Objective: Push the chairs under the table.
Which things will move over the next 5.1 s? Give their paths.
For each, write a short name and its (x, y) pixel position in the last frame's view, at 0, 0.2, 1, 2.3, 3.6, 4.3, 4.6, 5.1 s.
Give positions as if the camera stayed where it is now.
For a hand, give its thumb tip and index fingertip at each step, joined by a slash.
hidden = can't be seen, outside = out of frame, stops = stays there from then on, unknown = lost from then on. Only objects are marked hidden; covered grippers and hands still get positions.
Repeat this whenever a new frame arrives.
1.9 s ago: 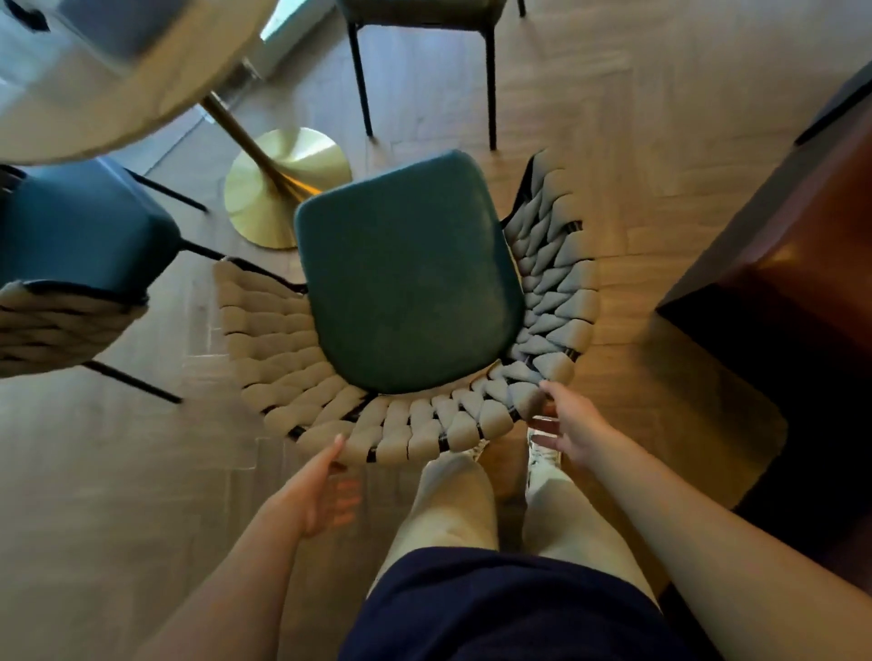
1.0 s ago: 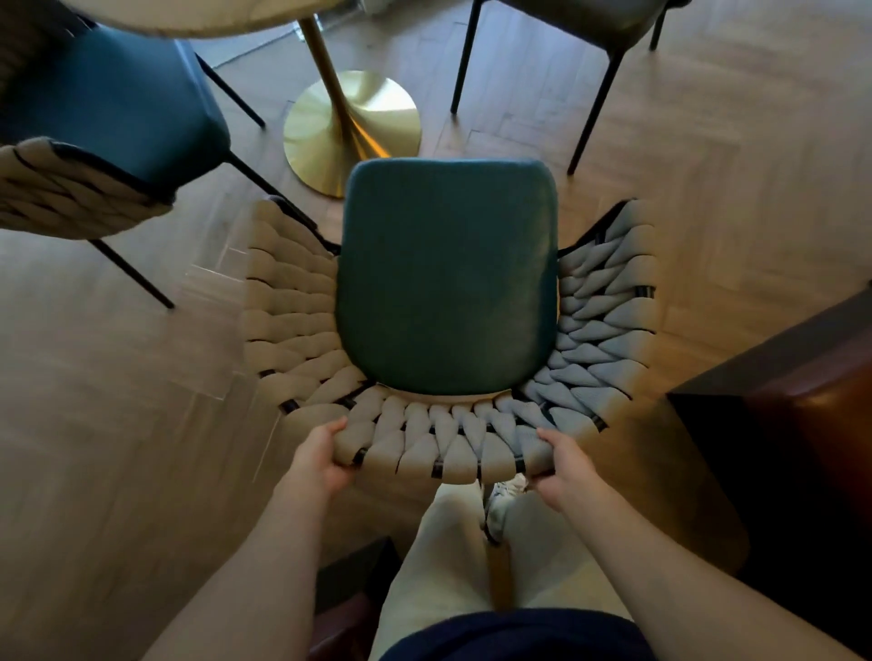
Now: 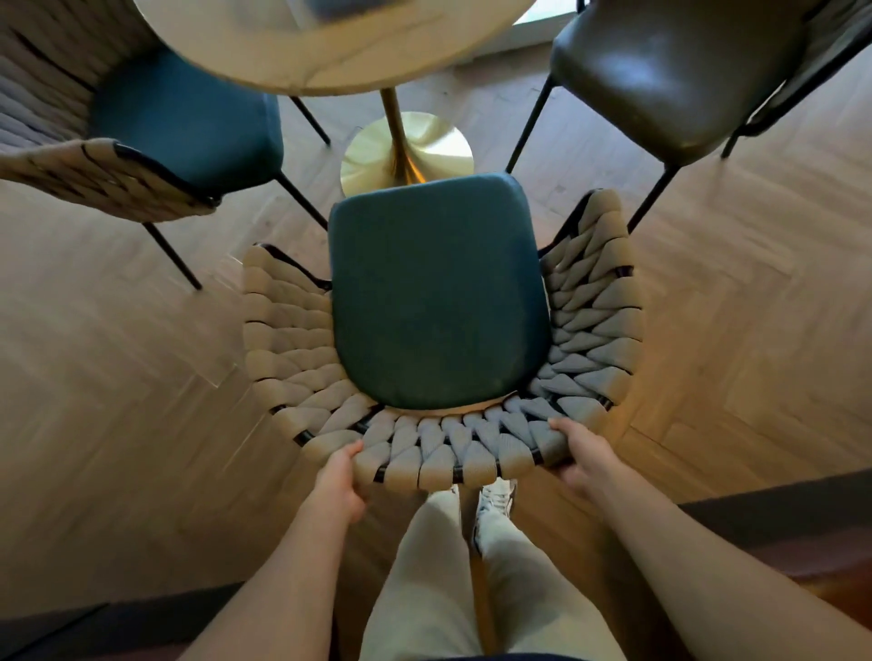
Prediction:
teal-seat chair with woven backrest: (439, 297) (434, 282) (427, 258) (420, 219) stops
left hand: (371, 439)/(366, 454) (365, 414)/(364, 429) (356, 375)/(344, 398) (770, 229)/(772, 248) outside outside outside outside
right hand: (544, 423)/(552, 428) (536, 393)/(548, 401) (526, 346)/(534, 356) outside outside outside outside outside

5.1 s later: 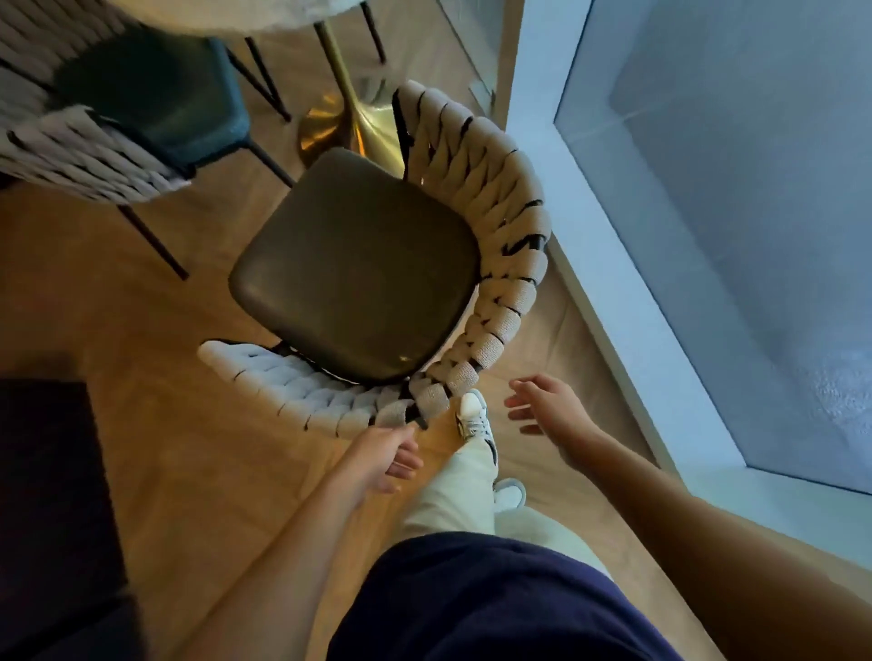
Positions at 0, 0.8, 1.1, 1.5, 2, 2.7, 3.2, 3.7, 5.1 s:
gray-seat chair with woven backrest: (357, 268) (360, 269) (360, 268) (377, 255) (402, 228) (405, 191) (407, 192) (404, 176) (408, 158)
left hand: (410, 427)/(418, 450) (409, 377)/(422, 396) (420, 393)/(422, 400) (397, 382)/(396, 395) (391, 346)/(391, 361) (360, 282)/(367, 316) (289, 259)/(284, 288) (285, 237)/(277, 263) (296, 213)/(284, 235)
right hand: (518, 381)/(508, 387) (494, 277)/(512, 288) (500, 285)/(519, 287) (502, 302)/(521, 305) (508, 288)/(528, 297) (501, 228)/(524, 244) (540, 180)/(565, 185) (538, 158)/(561, 165) (543, 126)/(563, 135)

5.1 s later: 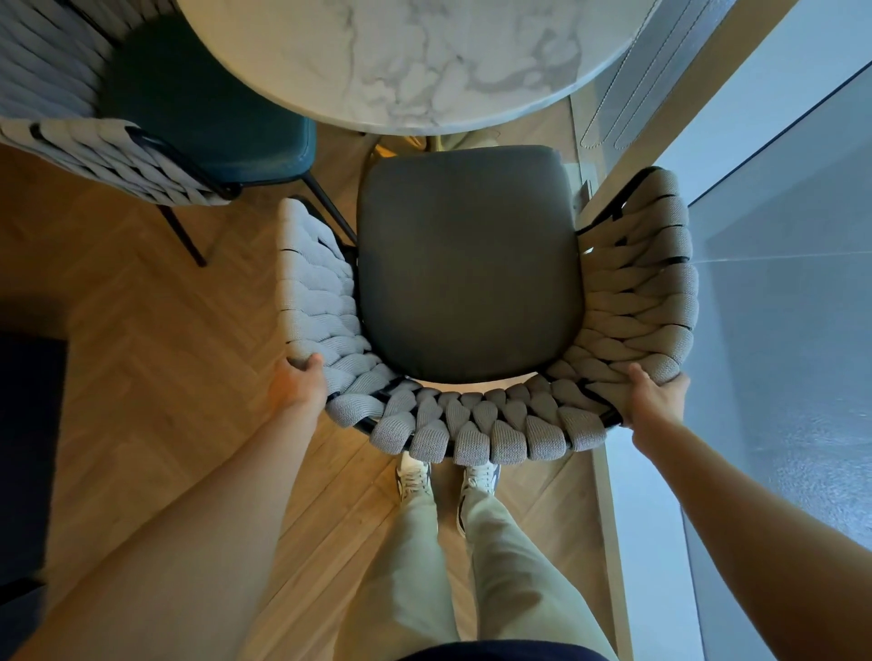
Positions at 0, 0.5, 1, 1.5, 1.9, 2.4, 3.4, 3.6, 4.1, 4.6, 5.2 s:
gray-seat chair with woven backrest: (469, 268) (468, 269) (467, 271) (466, 266) (466, 266) (466, 266) (466, 266) (466, 266) (466, 266) (464, 264) (453, 276)
left hand: (315, 351)/(296, 360) (314, 356)/(291, 366) (312, 360)/(292, 373) (330, 375)/(326, 360) (156, 372)/(167, 371) outside outside/(21, 133) (84, 164)/(96, 179) (301, 249)/(295, 252) (309, 260)/(290, 258) (274, 265)/(266, 269)
right hand: (633, 361)/(653, 371) (634, 367)/(651, 377) (631, 371)/(655, 378) (509, 378)/(517, 352) (295, 338)/(297, 325) (48, 263)/(44, 262) (107, 194)/(96, 194) (197, 277)/(204, 282) (390, 432)/(405, 466) (393, 423)/(418, 439) (351, 419)/(380, 452)

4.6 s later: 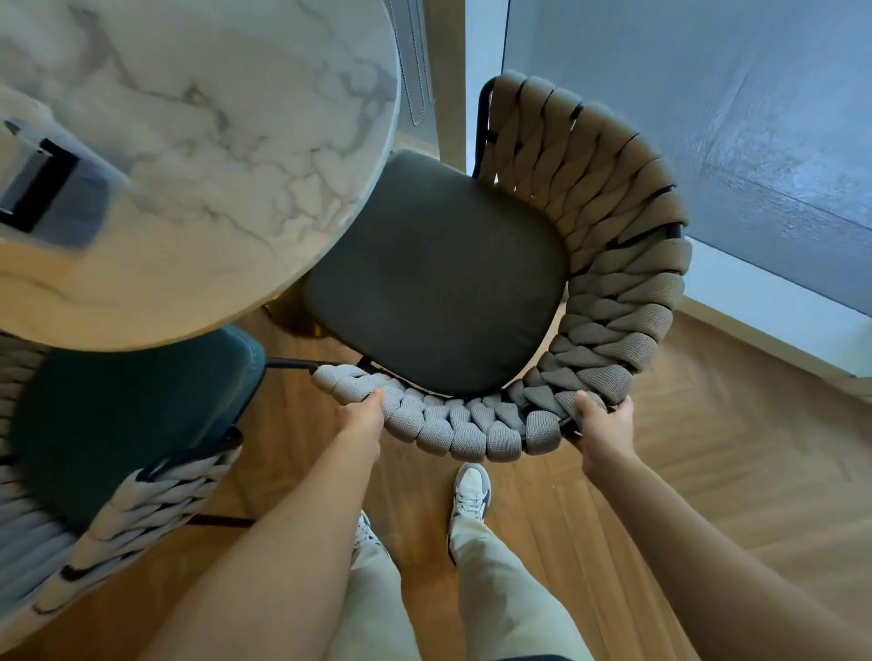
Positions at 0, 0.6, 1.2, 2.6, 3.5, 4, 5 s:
teal-seat chair with woven backrest: (125, 425) (125, 425) (125, 425) (106, 407) (108, 411) (103, 413) (112, 401)
gray-seat chair with woven backrest: (441, 277) (438, 306) stops
left hand: (380, 387)/(358, 408) (375, 415)/(363, 430) outside/(124, 660) outside outside outside outside
right hand: (577, 397)/(598, 388) (559, 427)/(591, 426) (250, 586)/(265, 580) outside outside outside outside

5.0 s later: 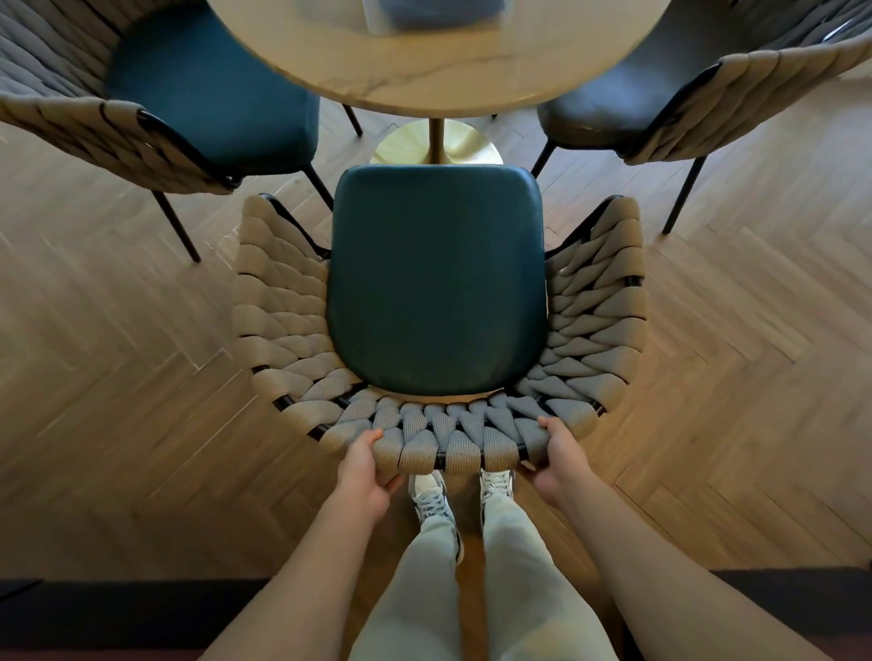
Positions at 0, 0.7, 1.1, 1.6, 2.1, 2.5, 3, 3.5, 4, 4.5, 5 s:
teal-seat chair with woven backrest: (437, 284) (435, 277) (436, 272) (437, 271) (436, 273) (426, 259) stops
left hand: (385, 431)/(372, 443) (388, 425)/(375, 440) (384, 413)/(369, 425) (385, 411)/(371, 422) (376, 411)/(366, 431) (313, 434)/(325, 428) (61, 455)/(90, 444) outside outside outside outside
right hand: (529, 420)/(532, 426) (530, 411)/(531, 416) (525, 398)/(532, 408) (525, 399)/(532, 409) (538, 407)/(538, 419) (524, 417)/(525, 407) (279, 357)/(278, 351) outside outside outside outside

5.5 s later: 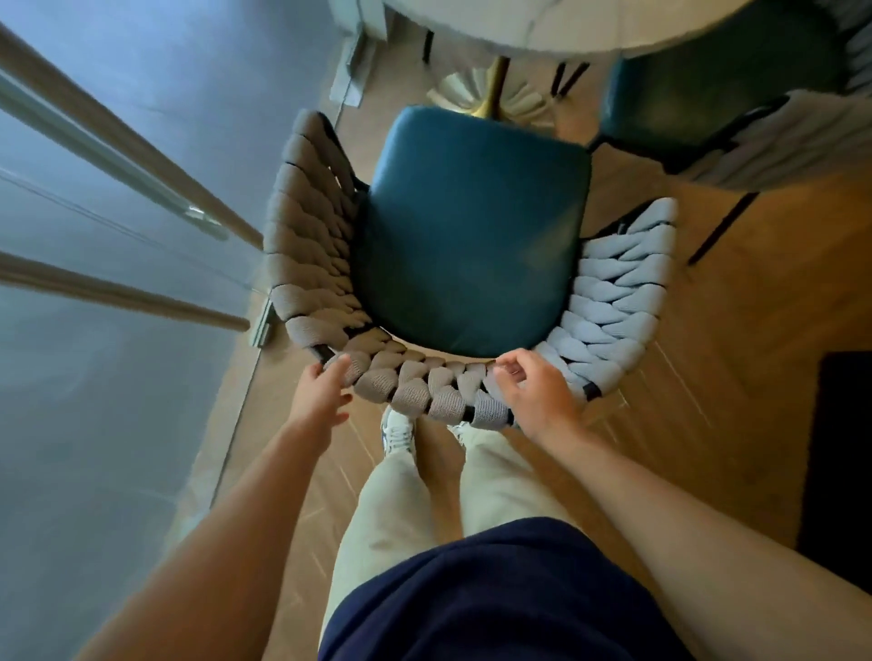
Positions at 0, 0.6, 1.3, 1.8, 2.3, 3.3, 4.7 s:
teal-seat chair with woven backrest: (470, 234) (466, 243) (462, 233) (452, 222) (448, 225) (435, 208) (438, 219)
left hand: (345, 352)/(338, 361) (353, 340)/(340, 354) (341, 327)/(323, 334) (312, 300)/(296, 307) (311, 312)/(295, 317) (310, 299)/(293, 307) (308, 309)/(304, 328)
right hand: (498, 369)/(496, 368) (551, 380)/(548, 391) (542, 364)/(552, 368) (515, 352)/(524, 359) (519, 353)/(526, 362) (511, 327)/(519, 332) (526, 344)/(541, 354)

